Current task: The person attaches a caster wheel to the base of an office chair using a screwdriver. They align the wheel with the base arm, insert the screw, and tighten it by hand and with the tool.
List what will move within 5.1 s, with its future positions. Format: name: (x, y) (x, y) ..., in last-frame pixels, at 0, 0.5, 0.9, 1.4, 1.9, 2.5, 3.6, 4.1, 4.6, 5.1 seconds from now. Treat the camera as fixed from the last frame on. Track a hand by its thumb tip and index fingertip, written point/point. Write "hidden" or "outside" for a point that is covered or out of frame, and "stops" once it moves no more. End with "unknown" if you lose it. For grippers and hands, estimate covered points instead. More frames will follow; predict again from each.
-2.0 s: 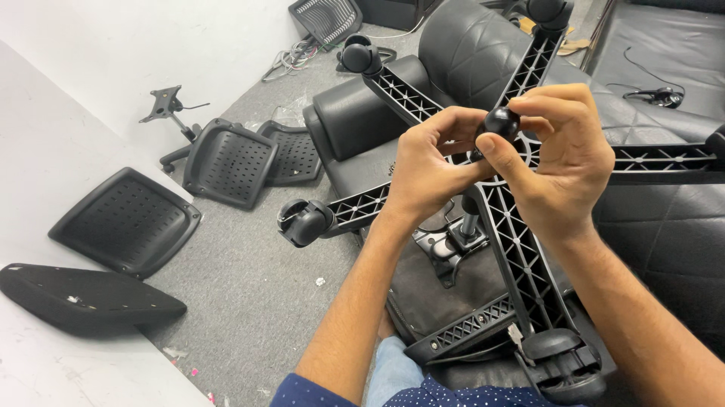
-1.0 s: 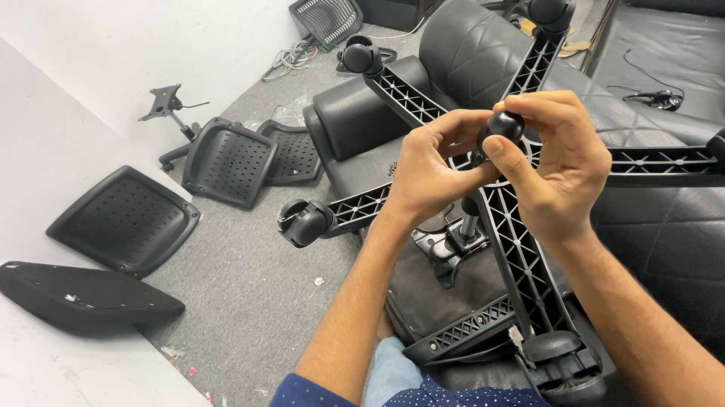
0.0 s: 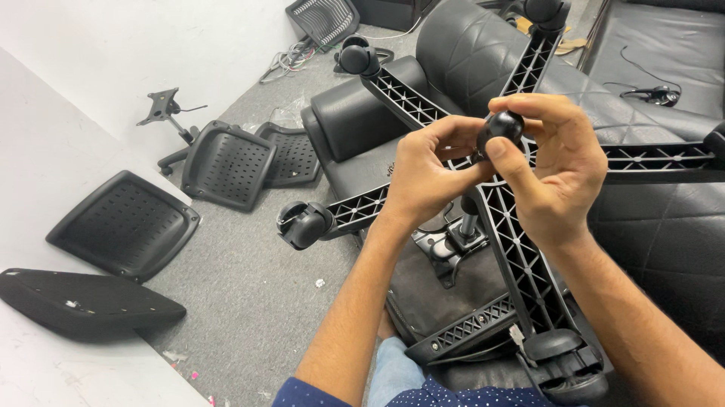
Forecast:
right hand: (496, 140)/(517, 108) (486, 144)/(515, 111) (513, 134)/(520, 102) (505, 136)/(529, 102) (494, 140)/(519, 104) (492, 138)/(525, 113) (511, 134)/(530, 100) (511, 133)/(531, 102) (510, 137)/(523, 103) (501, 146)/(527, 104)

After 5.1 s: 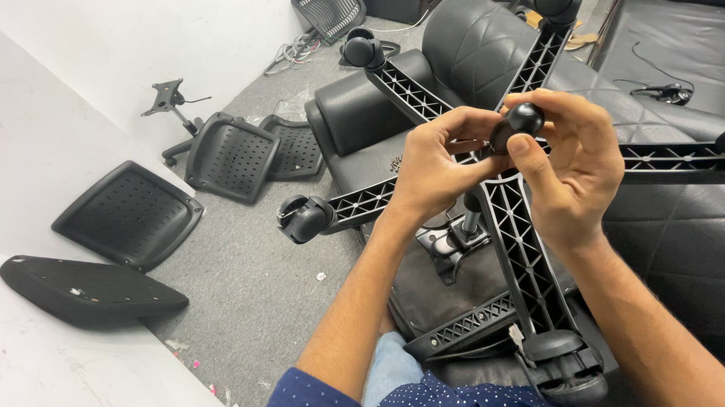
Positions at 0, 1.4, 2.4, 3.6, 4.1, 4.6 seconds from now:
black-handled screwdriver: (517, 125) (598, 144) (590, 153) (581, 153) (584, 158) (585, 158)
left hand: (513, 159)/(506, 123) (564, 194)/(575, 143) (582, 186)/(579, 142) (574, 189)/(576, 141) (573, 192)/(572, 149) (575, 196)/(577, 149)
right hand: (511, 140)/(539, 98) (590, 156)/(643, 114) (594, 160)/(628, 127) (595, 164)/(621, 137) (590, 169)/(621, 138) (585, 166)/(623, 139)

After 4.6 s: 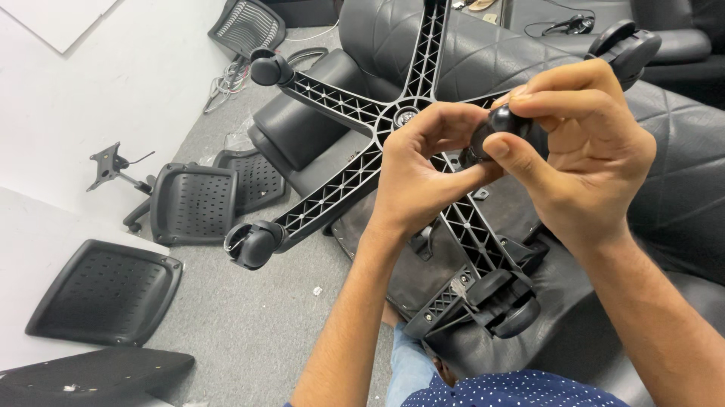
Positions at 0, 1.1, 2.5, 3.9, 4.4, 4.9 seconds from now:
right hand: (493, 140)/(517, 105) (503, 137)/(514, 103) (507, 133)/(516, 103) (506, 135)/(524, 98) (494, 140)/(509, 101) (500, 134)/(520, 99)

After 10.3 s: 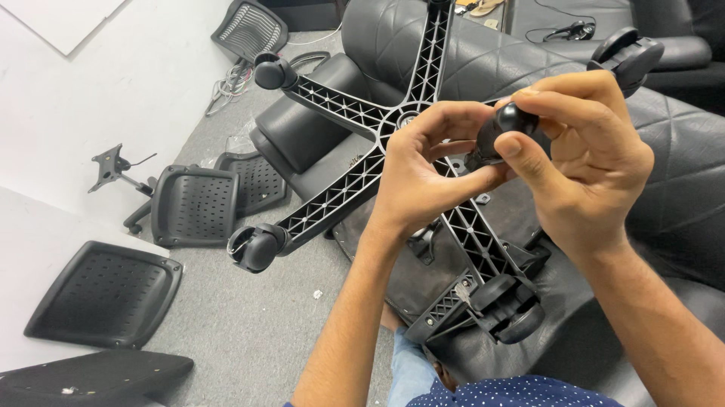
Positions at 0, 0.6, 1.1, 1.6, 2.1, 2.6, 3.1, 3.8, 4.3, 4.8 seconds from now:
left hand: (504, 170)/(494, 118) (504, 167)/(495, 113) (509, 167)/(499, 116) (505, 164)/(483, 125) (507, 166)/(493, 122) (511, 166)/(496, 121) (507, 168)/(500, 115) (512, 166)/(491, 126) (516, 169)/(490, 132) (509, 172)/(487, 122)
right hand: (502, 136)/(523, 99) (509, 144)/(529, 102) (515, 141)/(534, 102) (505, 145)/(528, 104) (500, 146)/(527, 103) (500, 142)/(529, 103) (511, 137)/(529, 102) (498, 152)/(525, 110) (499, 151)/(521, 109) (514, 149)/(534, 96)

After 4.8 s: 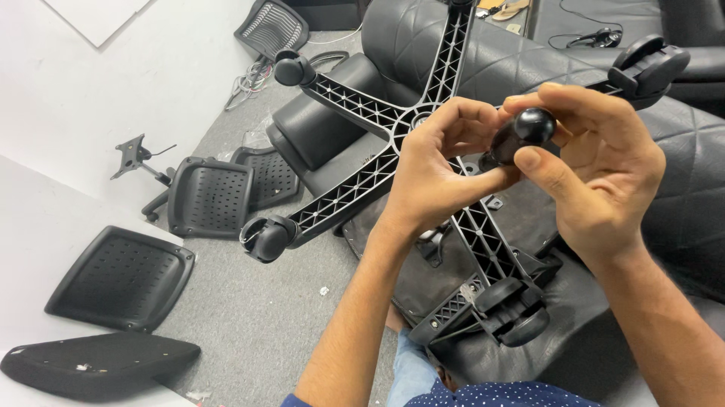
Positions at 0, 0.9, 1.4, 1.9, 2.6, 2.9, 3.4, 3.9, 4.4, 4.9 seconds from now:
black-handled screwdriver: (520, 136) (621, 106) (516, 196) (479, 243) (444, 289) (445, 289) (447, 294) (431, 278) stops
left hand: (518, 173)/(499, 123) (497, 198)/(467, 180) (444, 209)/(443, 218) (424, 295)/(429, 299) (441, 318)/(446, 314) (440, 312)/(444, 306) (439, 311)/(430, 299) (432, 294)/(428, 277) (436, 290)/(433, 265) (434, 291)/(435, 267)
right hand: (524, 149)/(547, 98) (605, 107)/(630, 47) (515, 198)/(524, 168) (503, 273)/(505, 249) (444, 292)/(450, 275) (440, 294)/(447, 277) (435, 302)/(445, 281) (424, 287)/(416, 267) (427, 283)/(420, 266) (431, 280)/(423, 266)

